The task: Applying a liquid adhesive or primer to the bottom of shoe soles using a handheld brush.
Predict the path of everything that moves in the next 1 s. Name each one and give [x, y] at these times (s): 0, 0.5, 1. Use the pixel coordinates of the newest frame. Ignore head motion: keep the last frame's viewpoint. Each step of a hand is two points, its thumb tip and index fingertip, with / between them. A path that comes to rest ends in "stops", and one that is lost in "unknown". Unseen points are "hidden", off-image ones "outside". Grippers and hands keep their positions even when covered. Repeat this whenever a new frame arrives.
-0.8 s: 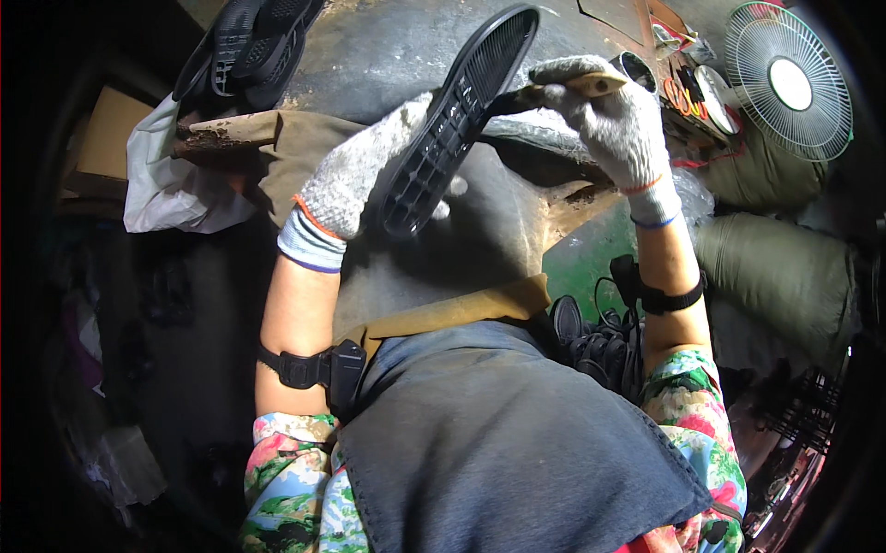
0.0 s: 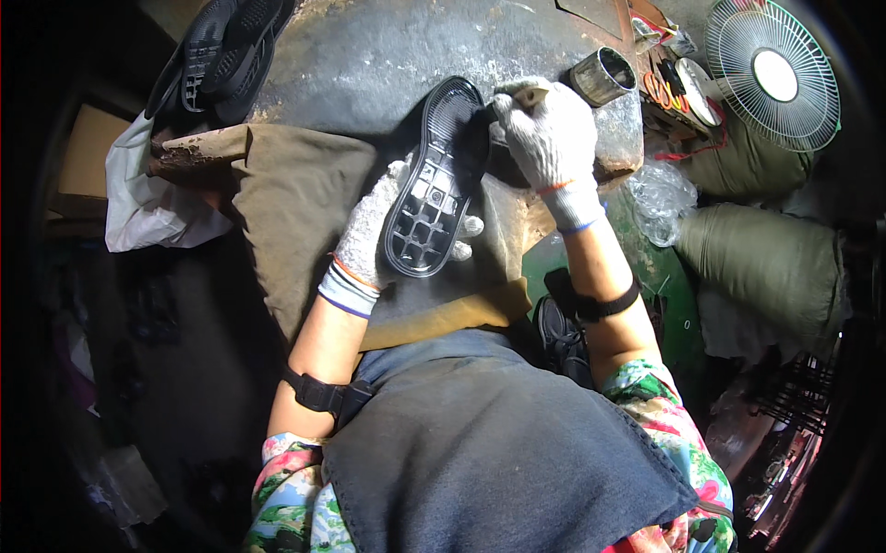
black rubber shoe sole: [438, 177] [426, 186] [399, 134]
wooden-handled brush: [518, 100] [497, 85] [458, 187]
left hand: [436, 176]/[459, 182] [382, 177]/[438, 178] [346, 145]/[412, 130]
right hand: [501, 100]/[506, 96] [486, 81]/[476, 81] [435, 192]/[435, 164]

